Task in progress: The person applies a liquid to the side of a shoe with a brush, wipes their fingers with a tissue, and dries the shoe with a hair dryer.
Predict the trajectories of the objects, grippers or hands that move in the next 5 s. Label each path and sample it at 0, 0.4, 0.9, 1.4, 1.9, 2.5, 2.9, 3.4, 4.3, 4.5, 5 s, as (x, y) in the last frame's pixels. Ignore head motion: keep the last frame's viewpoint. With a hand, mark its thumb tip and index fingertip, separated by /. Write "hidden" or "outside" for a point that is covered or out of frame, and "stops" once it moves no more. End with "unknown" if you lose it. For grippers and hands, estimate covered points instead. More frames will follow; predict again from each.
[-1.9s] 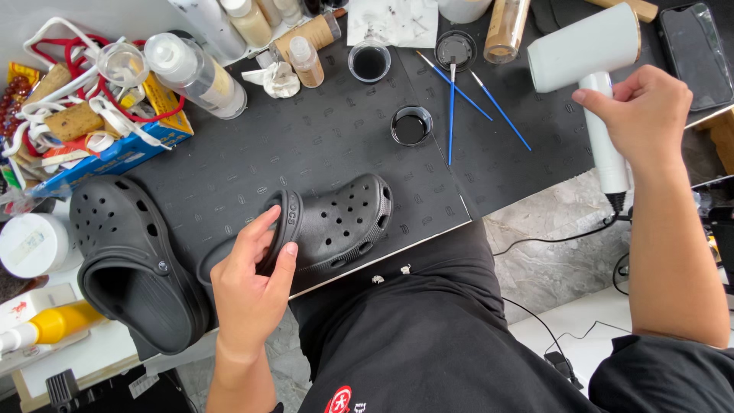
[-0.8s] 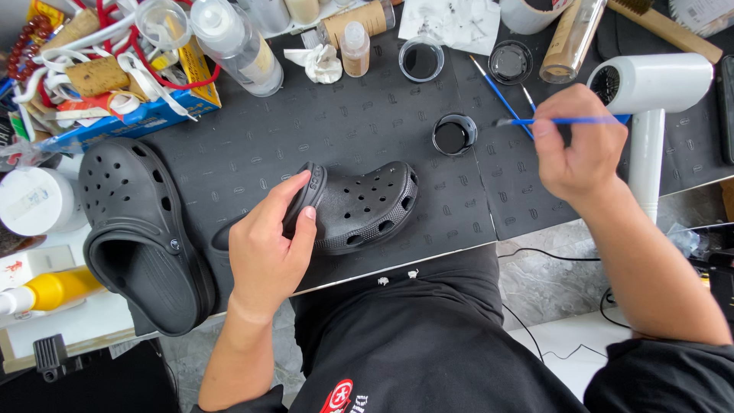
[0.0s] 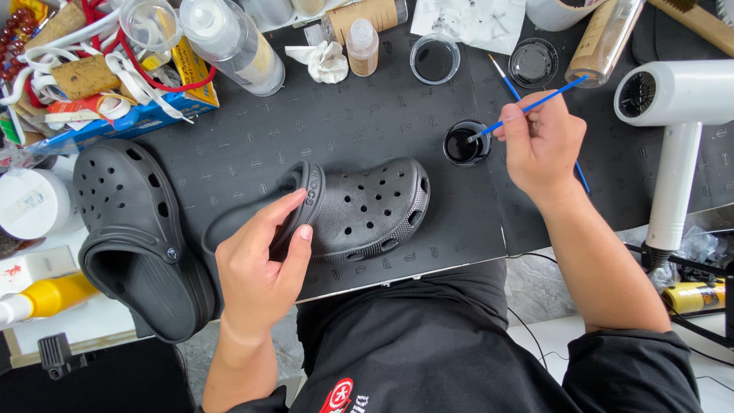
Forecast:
blue flat paintbrush: (528, 109) (504, 119) (501, 126) (499, 126) (493, 134) (529, 109) (530, 114) (528, 114) (549, 104) (550, 103) (558, 110)
black Crocs clog: (330, 213) (328, 210) (329, 210) (328, 206) (325, 204) (327, 202) (328, 213) (328, 225) (324, 224) (331, 230) (332, 232)
left hand: (304, 225)/(296, 194) (305, 217)/(297, 187) (307, 213)/(302, 181) (306, 210)/(300, 180) (305, 207)/(300, 178) (308, 203)/(300, 174) (311, 204)/(301, 175) (294, 214)/(283, 185) (310, 242)/(302, 195) (309, 244)/(308, 204) (314, 234)/(305, 208)
right hand: (510, 105)/(516, 115) (488, 116)/(495, 123) (485, 125)/(491, 131) (483, 120)/(496, 128) (478, 128)/(485, 134) (514, 105)/(513, 118) (511, 108)/(513, 121) (517, 112)/(519, 124) (534, 106)/(532, 118) stops

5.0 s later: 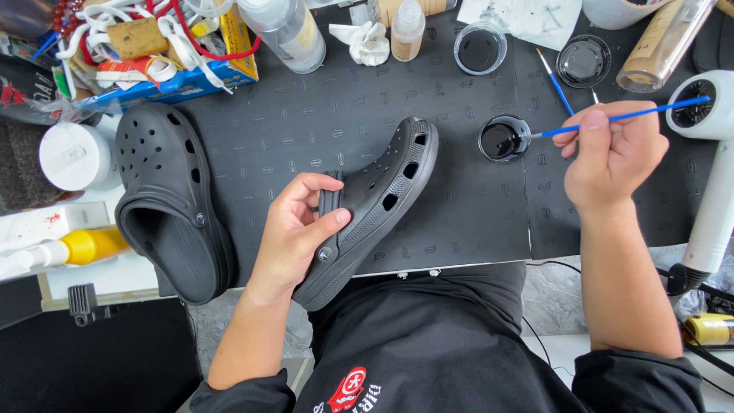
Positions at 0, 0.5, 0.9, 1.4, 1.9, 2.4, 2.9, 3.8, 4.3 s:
blue flat paintbrush: (612, 119) (628, 121) (635, 123) (629, 127) (627, 122) (632, 126) (632, 131) (625, 123) (616, 123)
black Crocs clog: (365, 213) (374, 213) (363, 178) (356, 201) (368, 200) (375, 208) (368, 212) (377, 208) (393, 205)
left hand: (347, 213)/(341, 187) (345, 230)/(337, 201) (330, 237)/(305, 224) (324, 235)/(296, 235) (329, 236)/(302, 242) (344, 242)/(324, 270) (351, 265)/(345, 281) (359, 255)/(347, 178) (376, 254)/(361, 169)
right hand: (596, 108)/(592, 121) (616, 111)/(612, 118) (627, 113)/(616, 125) (619, 118)/(610, 123) (617, 112)/(606, 124) (622, 115)/(613, 122) (621, 119)/(614, 125) (616, 113)/(605, 124) (595, 116)/(594, 127)

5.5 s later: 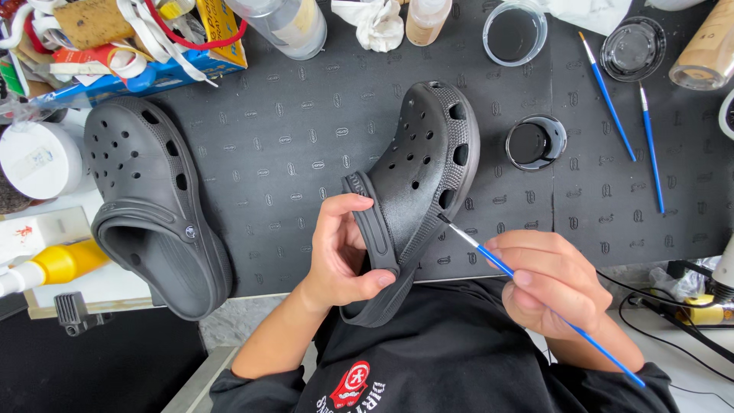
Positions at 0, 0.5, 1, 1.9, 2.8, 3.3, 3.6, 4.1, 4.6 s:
blue flat paintbrush: (541, 298) (554, 283) (554, 270) (573, 265) (502, 329) (520, 327) (497, 330) (558, 272) (567, 219)
left hand: (390, 276)/(365, 202) (390, 280)/(368, 203) (390, 281)/(368, 203) (391, 280)/(368, 204) (392, 284)/(369, 207) (393, 284)/(368, 206) (392, 287)/(369, 207) stops
right hand: (517, 287)/(530, 265) (540, 277)/(528, 258) (550, 263)/(537, 245) (563, 260)/(554, 234) (474, 309)/(494, 306) (486, 308)/(508, 306) (470, 325)/(492, 311) (518, 255)/(519, 236) (552, 209)/(546, 198)

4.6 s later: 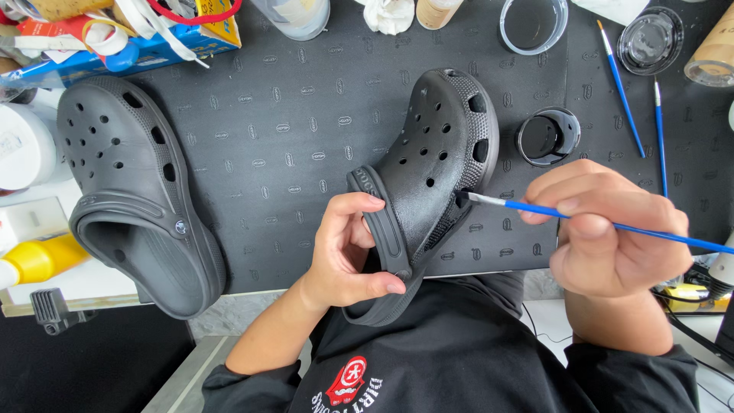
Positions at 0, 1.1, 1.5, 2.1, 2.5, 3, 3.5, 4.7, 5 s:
blue flat paintbrush: (602, 223) (594, 222) (587, 285) (593, 280) (598, 285) (589, 298) (601, 291) (601, 290) (600, 285)
right hand: (588, 212)/(577, 198) (592, 212)/(580, 196) (536, 256)/(564, 250) (528, 245)/(561, 234) (541, 259)/(569, 239) (547, 283)/(569, 253) (540, 228)/(585, 243) (548, 267)/(568, 242) (569, 272)/(576, 245)

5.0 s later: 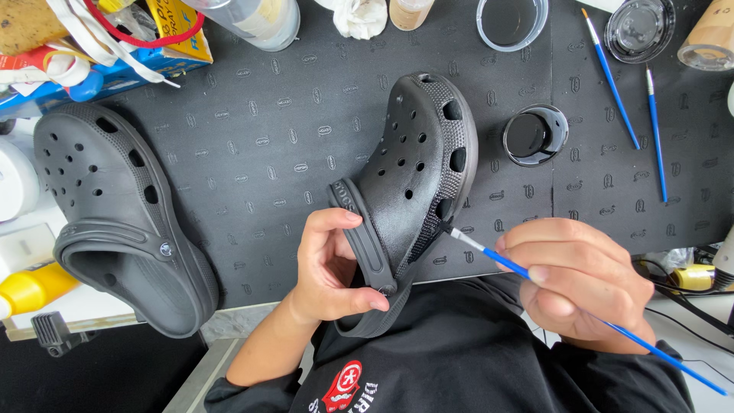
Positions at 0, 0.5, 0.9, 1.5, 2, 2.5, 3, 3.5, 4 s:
blue flat paintbrush: (579, 307) (597, 281) (540, 326) (528, 329) (518, 331) (518, 342) (594, 255) (612, 239) (622, 230)
right hand: (546, 295)/(555, 263) (571, 274)/(559, 241) (511, 337)/(534, 304) (491, 328)/(510, 298) (483, 318)/(497, 296) (491, 356)/(494, 310) (582, 247)/(555, 216) (621, 239)/(580, 207) (618, 221)/(578, 191)

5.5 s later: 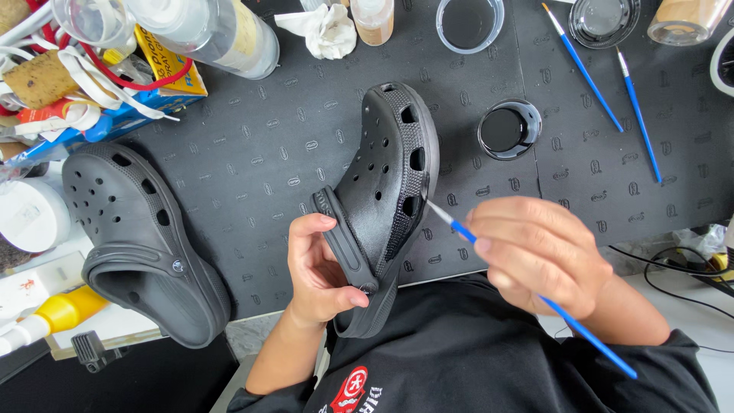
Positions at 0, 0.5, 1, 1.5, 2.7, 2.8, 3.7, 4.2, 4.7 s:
blue flat paintbrush: (525, 283) (520, 300) (590, 211) (553, 298) (536, 275) (532, 274) (475, 339) (487, 329) (488, 356)
left hand: (363, 300)/(328, 219) (360, 298)/(325, 218) (362, 296)/(327, 217) (365, 295)/(330, 216) (369, 292)/(331, 228) (377, 267)/(338, 226) (366, 260)/(342, 228) stops
right hand: (483, 260)/(486, 235) (469, 283)/(478, 257) (562, 197)/(538, 176) (494, 280)/(496, 254) (515, 276)/(522, 249) (514, 267)/(517, 242) (438, 305)/(443, 295) (449, 285)/(452, 277) (429, 326)/(440, 295)

